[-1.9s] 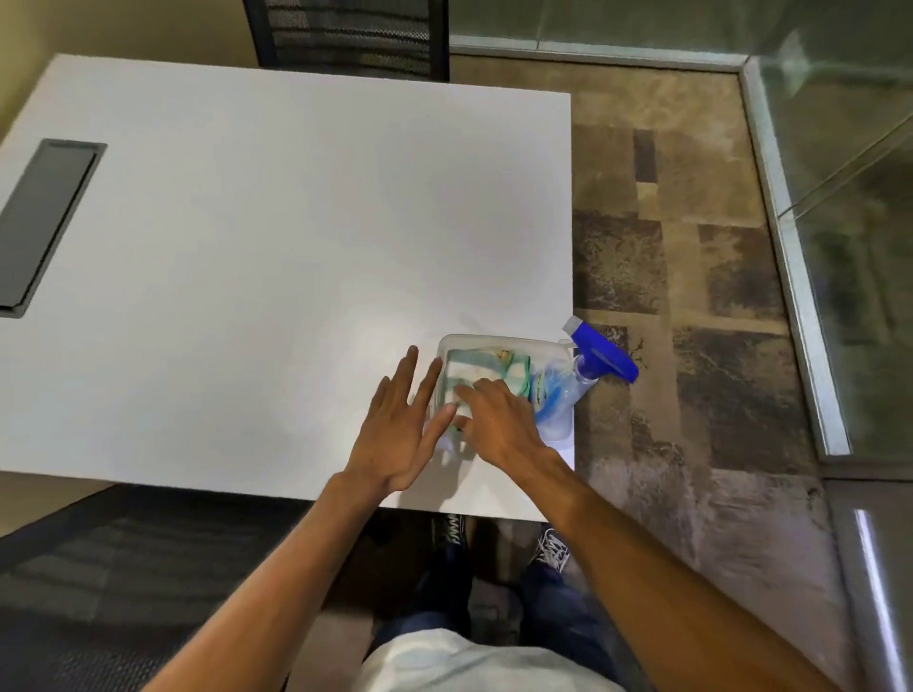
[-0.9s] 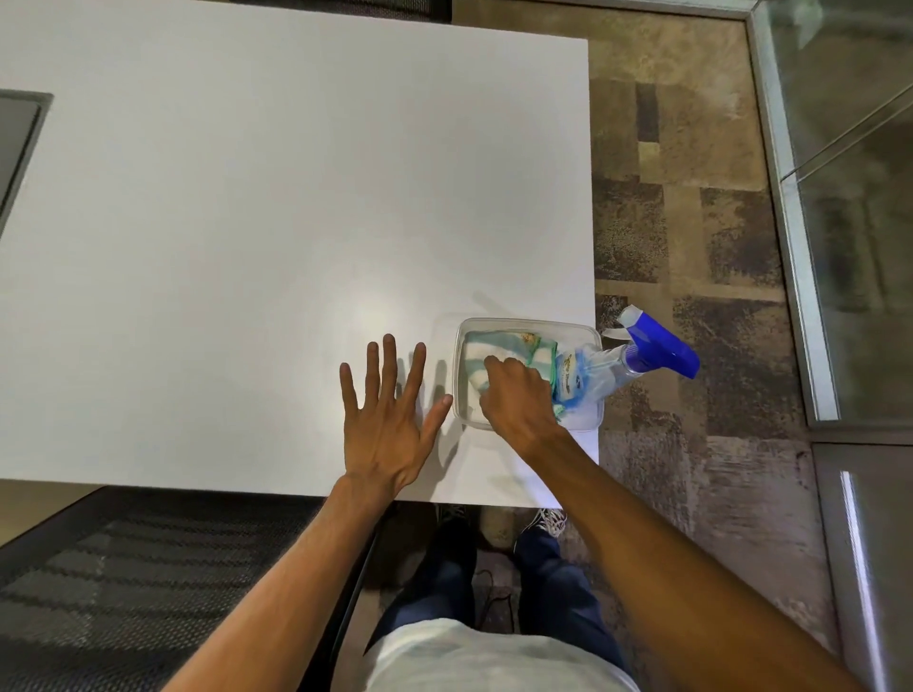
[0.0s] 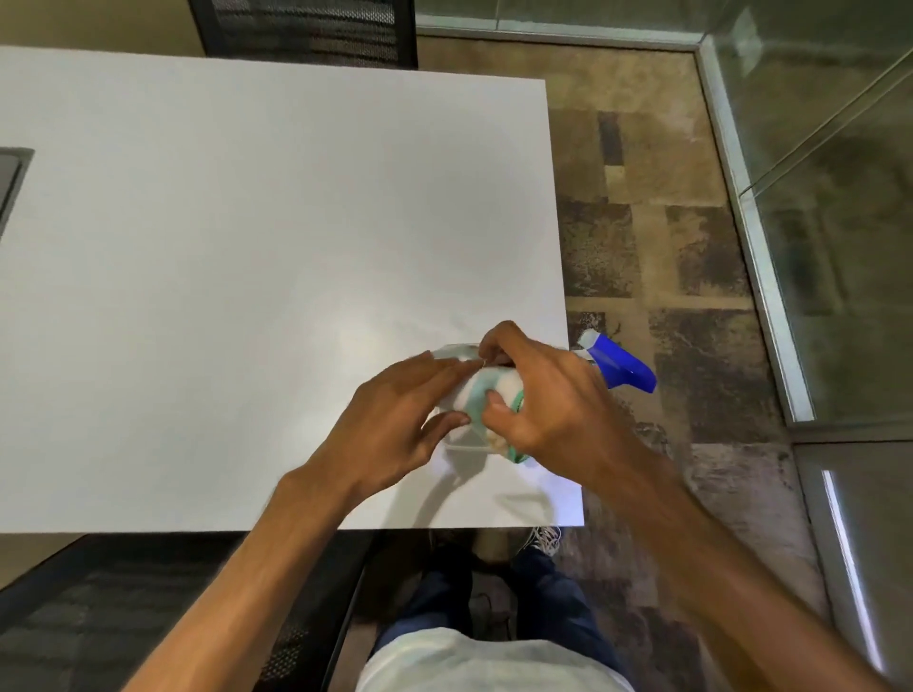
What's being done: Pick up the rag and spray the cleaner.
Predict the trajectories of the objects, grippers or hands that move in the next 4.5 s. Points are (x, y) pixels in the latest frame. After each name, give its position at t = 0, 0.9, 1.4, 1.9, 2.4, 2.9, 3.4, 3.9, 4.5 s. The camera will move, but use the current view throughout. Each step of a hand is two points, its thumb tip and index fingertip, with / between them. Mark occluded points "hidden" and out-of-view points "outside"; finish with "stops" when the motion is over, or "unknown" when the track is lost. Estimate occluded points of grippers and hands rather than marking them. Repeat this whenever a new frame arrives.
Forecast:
green and white striped rag: (488, 402) (445, 347) (445, 350) (436, 343) (437, 340) (441, 338) (436, 337) (437, 329) (415, 339)
spray bottle with blue trigger head: (606, 368) (606, 368) (581, 386) (625, 367) (590, 459) (567, 473) (555, 454) (612, 400) (568, 388)
left hand: (466, 408)/(474, 353) (422, 351)/(409, 343) (427, 368)/(420, 341) (420, 362)/(413, 338) (426, 363)/(414, 334) (432, 367)/(420, 336) (432, 368)/(419, 335) (422, 360)/(410, 322) (402, 367)/(390, 330)
right hand: (491, 394)/(489, 367) (600, 428)/(640, 374) (568, 375)/(567, 342) (607, 328)/(607, 308) (517, 397)/(530, 398) (494, 397)/(506, 400) (486, 388)/(503, 392) (573, 404)/(595, 363) (550, 401)/(558, 360)

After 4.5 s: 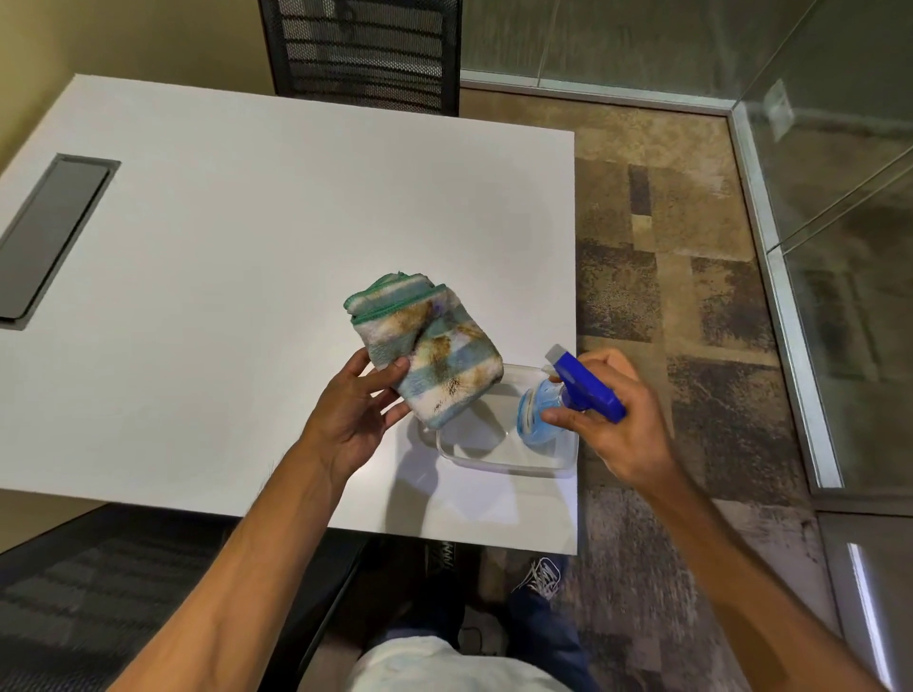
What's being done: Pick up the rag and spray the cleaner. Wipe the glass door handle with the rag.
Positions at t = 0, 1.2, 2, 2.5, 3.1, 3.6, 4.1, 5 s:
green and white striped rag: (425, 347) (437, 344) (721, 438) outside outside outside outside outside
spray bottle with blue trigger head: (562, 404) (586, 423) (586, 423) (586, 423) hidden hidden hidden hidden
left hand: (409, 368)/(403, 336) (415, 375)/(412, 333) (689, 421)/(696, 354) outside outside outside outside outside
right hand: (543, 413)/(555, 376) (656, 378)/(686, 305) (719, 502)/(785, 463) outside outside outside outside outside

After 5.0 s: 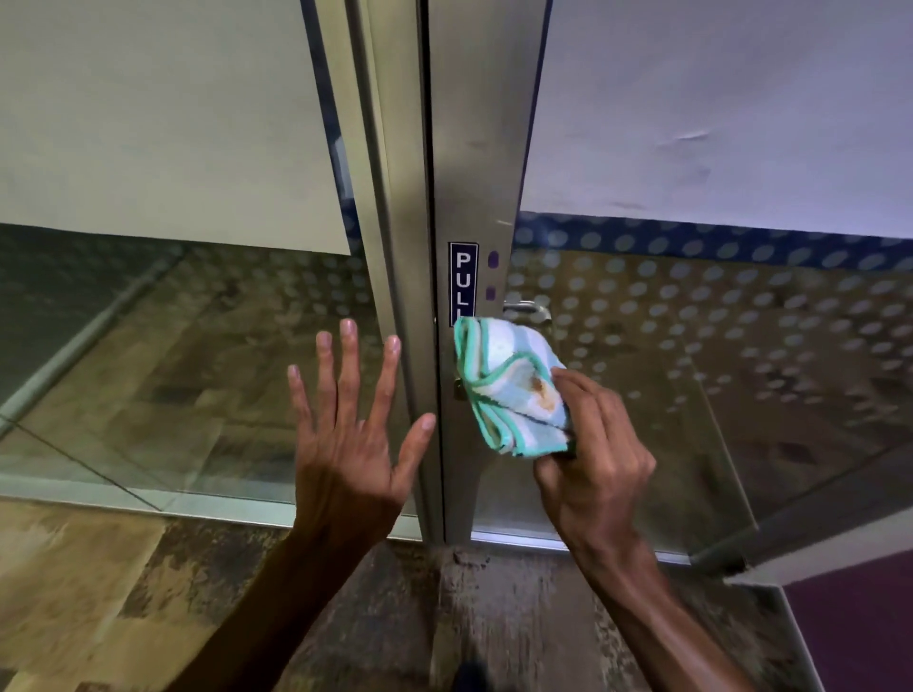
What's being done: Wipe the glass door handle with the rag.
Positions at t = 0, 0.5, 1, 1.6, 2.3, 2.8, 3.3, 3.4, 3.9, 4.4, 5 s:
green and white striped rag: (511, 385) (491, 237) (482, 259) (490, 332) (499, 250) (484, 339) (523, 252) (500, 251) (493, 303) (492, 351) (470, 376)
left hand: (420, 410)/(379, 341) (429, 332)/(396, 267) (401, 305)/(364, 245) (399, 291)/(358, 238) (395, 281)/(353, 230) (395, 281)/(353, 230) (403, 282)/(361, 228) (405, 281)/(363, 229) (398, 282)/(359, 230) (397, 286)/(355, 231) (400, 300)/(363, 245)
right hand: (562, 427)/(560, 381) (508, 247)/(507, 227) (493, 293)/(476, 253) (521, 366)/(495, 315) (499, 284)/(486, 250) (496, 356)/(475, 335) (544, 295)/(538, 253) (531, 283)/(508, 242) (494, 325)/(482, 293) (497, 372)/(488, 339) (502, 391)/(487, 364)

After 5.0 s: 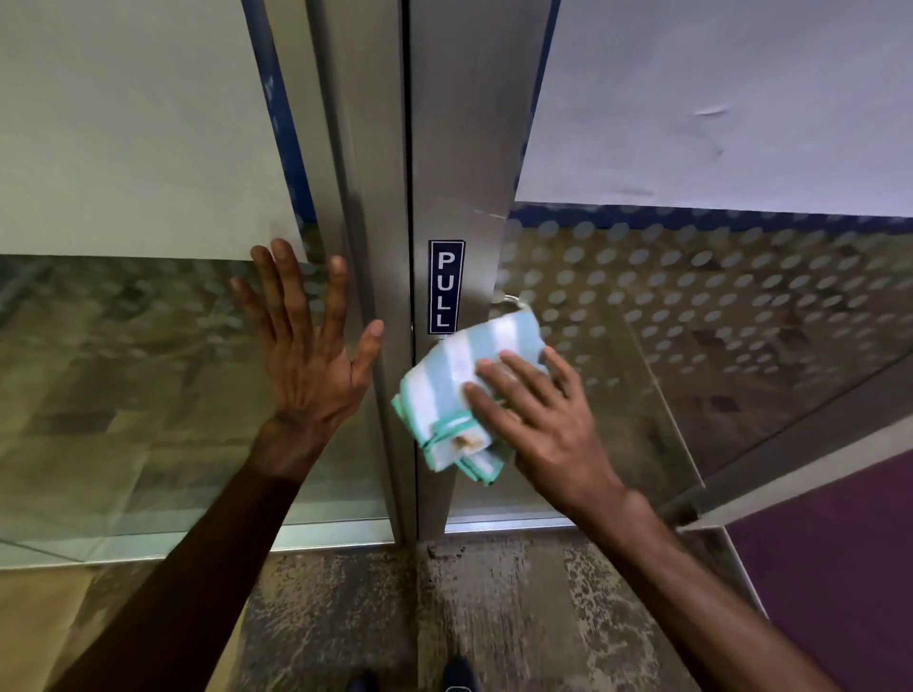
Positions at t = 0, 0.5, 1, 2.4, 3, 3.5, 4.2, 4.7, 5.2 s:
green and white striped rag: (464, 392) (452, 377) (460, 377) (463, 381) (467, 387) (487, 379) (543, 380) (598, 388) (544, 403)
left hand: (374, 312)/(326, 252) (367, 324)/(320, 265) (367, 325)/(319, 267) (379, 330)/(334, 271) (384, 330)/(341, 273) (392, 329)/(351, 270) stops
right hand: (501, 406)/(482, 377) (431, 417)/(448, 414) (459, 435)/(458, 397) (479, 419)/(448, 361) (453, 405)/(441, 364) (492, 405)/(477, 405) (552, 408)/(529, 400) (617, 419)/(607, 366) (554, 400)/(554, 367)

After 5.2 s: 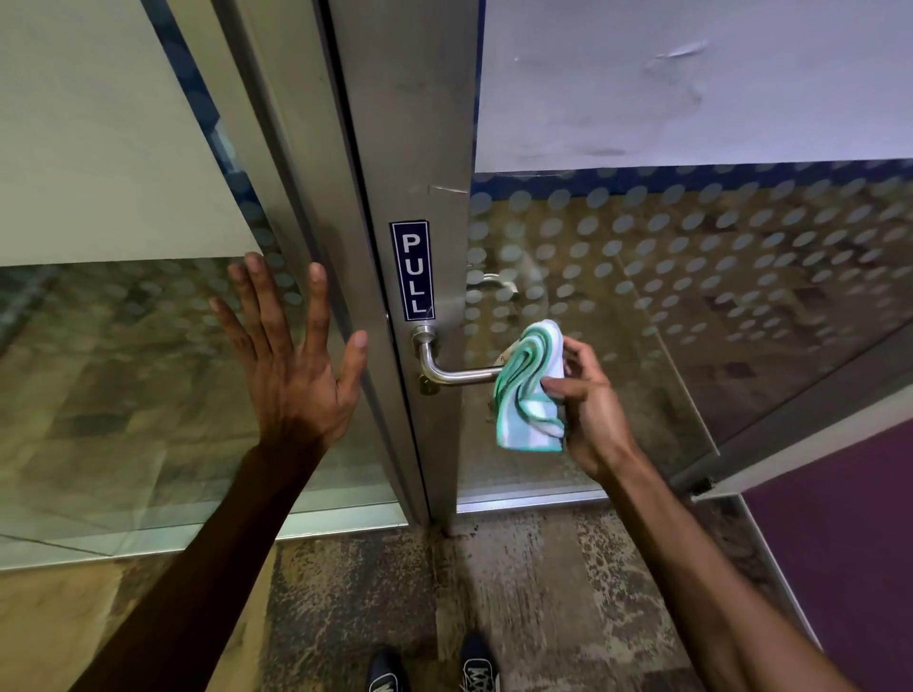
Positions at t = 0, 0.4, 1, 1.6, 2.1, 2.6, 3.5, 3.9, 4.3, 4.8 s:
green and white striped rag: (531, 385) (512, 376) (481, 398) (427, 405) (389, 422) (399, 467) (267, 473) (227, 510) (217, 571) outside
left hand: (360, 321)/(306, 262) (349, 320)/(293, 259) (341, 318)/(292, 253) (334, 317)/(285, 245) (333, 320)/(290, 252) (318, 324)/(270, 252) (228, 498)/(233, 441) (176, 537)/(160, 494) (166, 606)/(133, 570) outside
right hand: (540, 381)/(541, 346) (520, 345)/(513, 348) (505, 369)/(499, 372) (454, 378)/(460, 377) (412, 389)/(416, 391) (418, 433)/(415, 435) (290, 527)/(269, 452) (268, 559)/(213, 509) (292, 561)/(231, 560) outside

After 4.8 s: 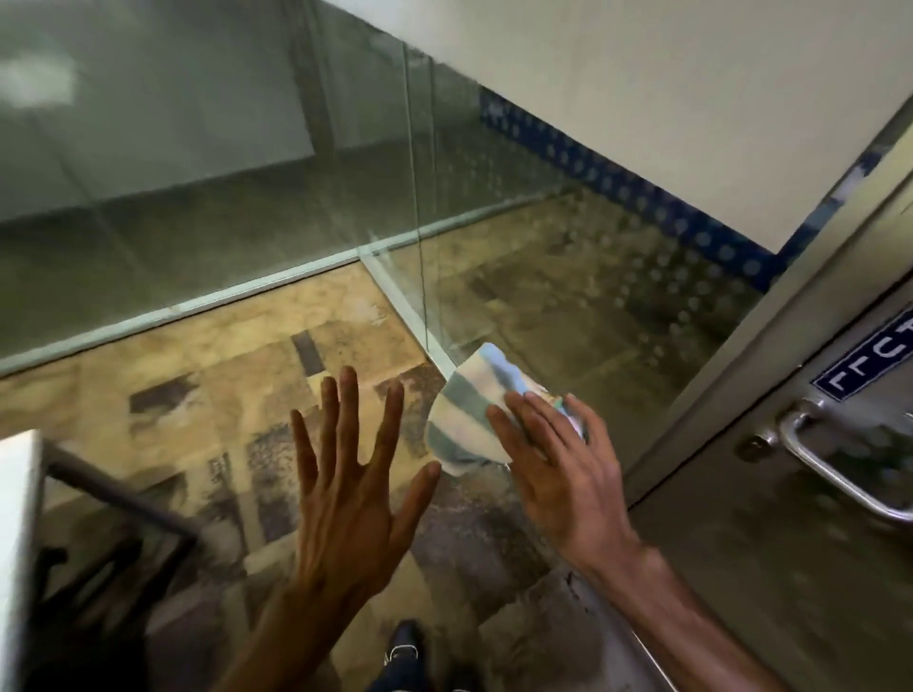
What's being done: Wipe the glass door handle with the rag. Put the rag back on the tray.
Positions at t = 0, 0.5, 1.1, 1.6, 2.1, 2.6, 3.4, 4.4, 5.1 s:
green and white striped rag: (485, 411) (229, 527) outside outside outside outside outside outside outside
left hand: (433, 465)/(391, 387) (158, 648)/(50, 584) unknown
right hand: (528, 447)/(506, 404) (297, 548)/(258, 505) outside outside outside outside outside outside outside

